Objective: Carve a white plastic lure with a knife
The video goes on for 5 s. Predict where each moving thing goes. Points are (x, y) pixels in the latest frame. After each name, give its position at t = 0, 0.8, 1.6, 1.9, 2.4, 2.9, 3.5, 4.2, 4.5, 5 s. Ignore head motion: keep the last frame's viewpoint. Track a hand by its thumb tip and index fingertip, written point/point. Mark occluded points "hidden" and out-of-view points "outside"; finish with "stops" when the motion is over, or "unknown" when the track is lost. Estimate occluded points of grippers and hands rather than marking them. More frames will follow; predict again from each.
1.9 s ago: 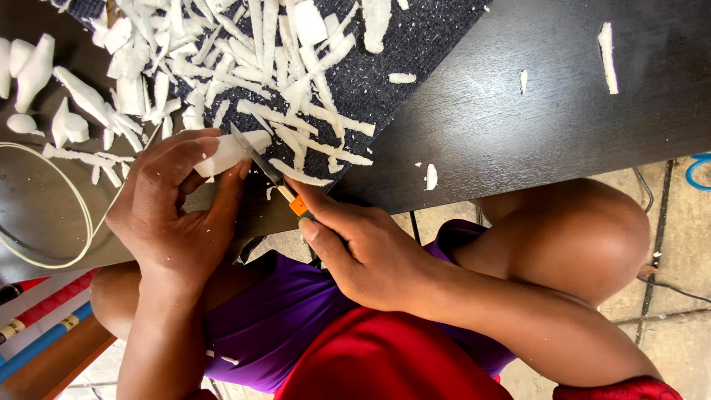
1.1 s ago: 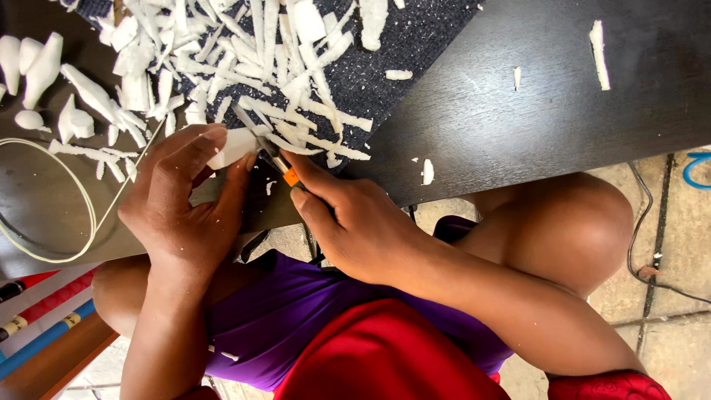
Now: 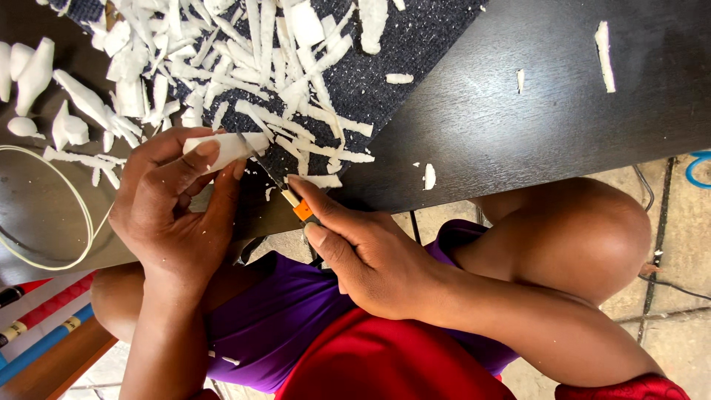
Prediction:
white foam lure blank: (227, 148) (226, 149) (231, 152) (233, 152) (231, 150) (228, 148) (235, 152) (240, 156) (239, 153) (226, 146)
orange and black utility knife: (303, 211) (300, 214) (295, 197) (292, 186) (326, 204) (331, 202) (308, 214) (305, 201) (292, 183) (323, 202)
left hand: (234, 156)/(203, 150) (235, 158)/(208, 158) (236, 159)/(219, 160) (235, 159)/(221, 160) (231, 160)/(201, 143) (229, 157)/(204, 147) (239, 154)/(209, 150) (242, 158)/(225, 158) (237, 158)/(222, 155) (238, 157)/(206, 152)
right hand: (315, 231)/(294, 176) (312, 234)/(288, 179) (303, 215)/(285, 163) (304, 204)/(285, 155) (340, 221)/(312, 176) (344, 219)/(320, 174) (317, 235)/(298, 179) (314, 219)/(296, 169) (303, 201)/(284, 152) (335, 220)/(309, 172)

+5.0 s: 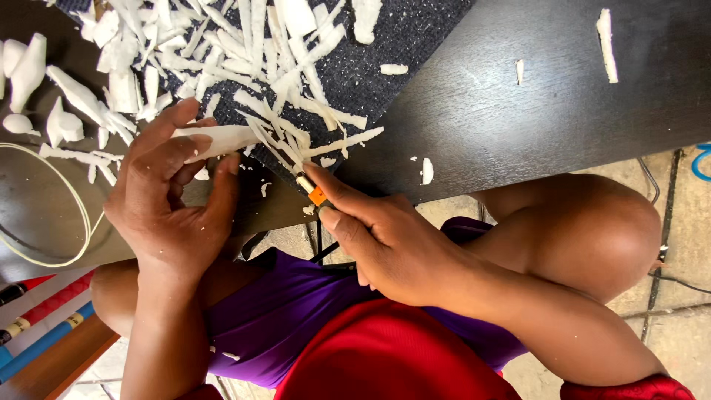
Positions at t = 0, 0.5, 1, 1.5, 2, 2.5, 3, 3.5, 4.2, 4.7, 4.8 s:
white foam lure blank: (219, 140) (220, 148) (222, 153) (229, 153) (226, 146) (226, 145) (225, 149) (232, 150) (225, 144) stops
orange and black utility knife: (318, 197) (300, 204) (281, 183) (292, 183) (325, 198) (308, 196) (303, 203) (295, 182) (324, 189) (307, 196) (303, 198)
left hand: (232, 151)/(197, 146) (236, 157)/(186, 143) (233, 150)/(196, 147) (235, 154)/(209, 150) (228, 149)/(195, 139) (241, 163)/(206, 146) (238, 156)/(209, 145) (242, 158)/(222, 155) (235, 153)/(201, 145) (235, 157)/(190, 149) (236, 157)/(194, 151)
right hand: (330, 215)/(305, 167) (310, 222)/(289, 169) (289, 202)/(269, 150) (304, 201)/(282, 150) (338, 212)/(312, 167) (319, 214)/(295, 162) (312, 224)/(286, 172) (306, 200)/(284, 149) (335, 205)/(309, 158) (319, 216)/(294, 163) (314, 219)/(288, 165)

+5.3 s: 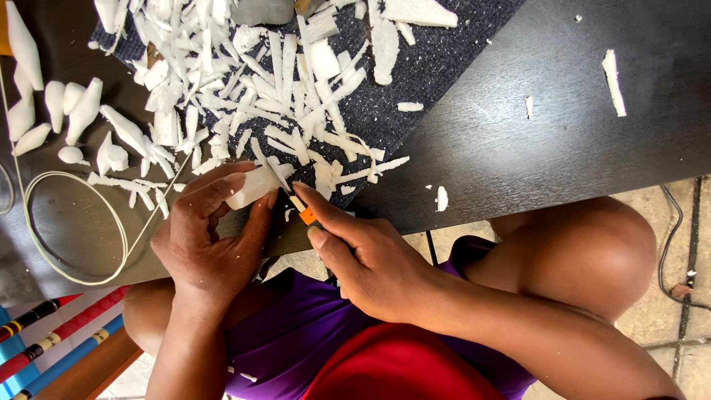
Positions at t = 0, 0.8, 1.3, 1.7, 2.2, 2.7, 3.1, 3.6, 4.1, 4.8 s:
white foam lure blank: (257, 184) (260, 184) (258, 183) (246, 173) (240, 163) (241, 169) stops
orange and black utility knife: (308, 217) (314, 214) (326, 218) (340, 226) (329, 212) (316, 223) (314, 224) (304, 211) (317, 224) (321, 217)
left hand: (268, 189)/(232, 188) (272, 188)/(238, 184) (267, 187)/(233, 185) (256, 184)/(215, 166) (253, 174)/(205, 153) (256, 178)/(211, 168) (256, 178)/(209, 175) (256, 177)/(211, 178) stops
right hand: (317, 234)/(297, 185) (324, 231)/(305, 180) (335, 234)/(316, 188) (350, 245)/(327, 197) (338, 232)/(320, 181) (324, 242)/(305, 194) (325, 242)/(302, 193) (312, 229)/(296, 176) (325, 242)/(309, 190) (329, 234)/(315, 186)

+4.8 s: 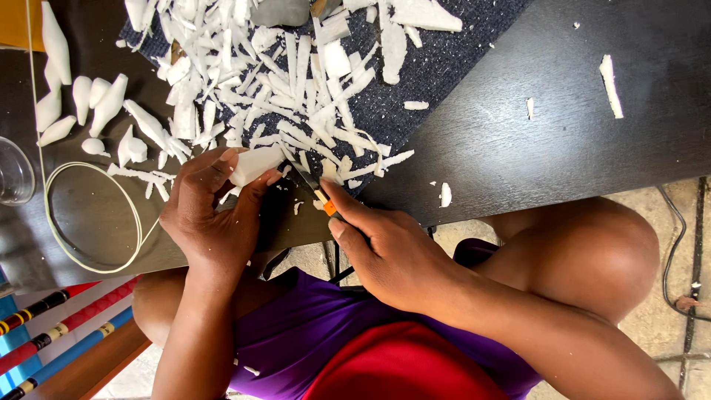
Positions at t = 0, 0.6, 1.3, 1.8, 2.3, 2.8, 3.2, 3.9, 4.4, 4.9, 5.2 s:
orange and black utility knife: (330, 208) (343, 210) (335, 206) (324, 209) (318, 204) (316, 208) (309, 197) (319, 199) (325, 200) (332, 199) (349, 208)
left hand: (268, 169)/(228, 170) (267, 163)/(227, 151) (252, 165)/(235, 144) (259, 167)/(247, 150) (258, 170)/(246, 151) (258, 171)/(244, 151) (257, 170)/(247, 153) (257, 170)/(244, 154) (262, 172)/(248, 156) (258, 170)/(243, 154) (254, 162)/(228, 145)
right hand: (337, 223)/(324, 179) (352, 228)/(334, 184) (341, 226)/(324, 180) (333, 225)/(313, 181) (328, 223)/(309, 174) (325, 227)/(308, 177) (316, 213)/(302, 165) (326, 217)/(312, 170) (335, 215)/(320, 171) (343, 213)/(321, 170) (360, 225)/(335, 179)

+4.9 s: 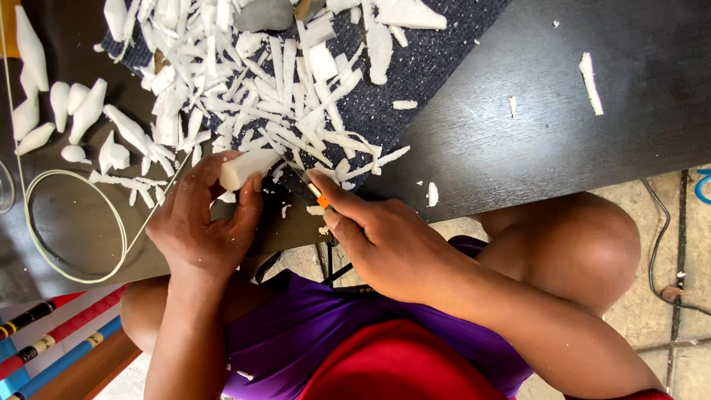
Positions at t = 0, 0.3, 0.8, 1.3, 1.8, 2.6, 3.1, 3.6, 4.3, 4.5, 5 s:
white foam lure blank: (249, 168) (245, 162) (247, 161) (229, 156) (200, 154) (216, 128) (296, 116) (304, 105) (301, 119) (307, 126) (299, 160)
orange and black utility knife: (323, 201) (340, 210) (324, 206) (325, 211) (336, 201) (323, 120) (338, 74) (349, 59) (359, 53) (360, 51) (329, 83)
left hand: (247, 173)/(231, 157) (243, 165)/(215, 149) (244, 172)/(213, 149) (221, 168)/(193, 149) (166, 167)/(152, 109) (222, 159)/(156, 46) (275, 145)/(287, 103) (290, 151)/(285, 126) (283, 165)/(267, 139) (288, 175)/(279, 147) (281, 165)/(274, 101)
right hand: (334, 215)/(311, 172) (351, 226)/(326, 181) (332, 225)/(315, 177) (336, 233)/(318, 183) (349, 217)/(327, 184) (295, 161)/(294, 119) (307, 118)/(306, 60) (312, 107)/(316, 53) (318, 98)/(331, 46) (318, 97)/(330, 39) (294, 134)/(301, 67)

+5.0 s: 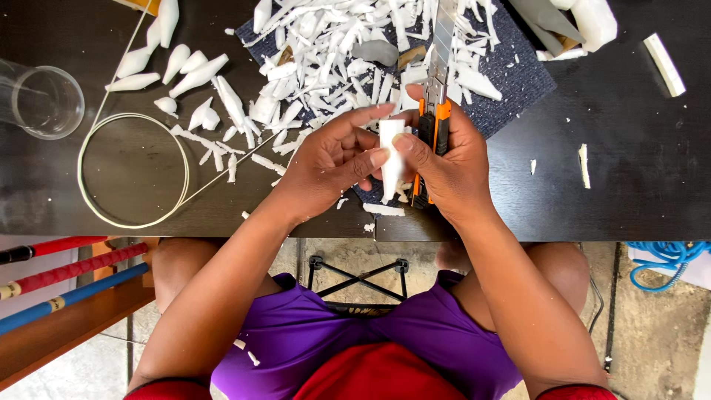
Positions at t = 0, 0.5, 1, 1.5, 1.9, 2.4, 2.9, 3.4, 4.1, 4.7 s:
white foam lure blank: (391, 158) (365, 141) (338, 146) (334, 158) (325, 167) (324, 170) (326, 171) stops
orange and black utility knife: (434, 109) (407, 155) (386, 206) (373, 218) (368, 220) (364, 213) (360, 198) (370, 202) (371, 198) (384, 207)
left hand: (384, 155)/(388, 110) (349, 141)/(337, 108) (332, 153)/(322, 127) (335, 171)/(323, 147) (326, 181)/(311, 157) (327, 183)/(313, 162) (327, 182)/(316, 162) (331, 175)/(325, 153) stops
right hand: (398, 137)/(412, 94) (422, 165)/(392, 146) (390, 220)/(389, 177) (377, 231)/(369, 193) (372, 234)/(363, 195) (363, 227)/(359, 188) (358, 212)/(357, 174) (367, 217)/(364, 179) (371, 213)/(366, 173) (384, 221)/(377, 183)

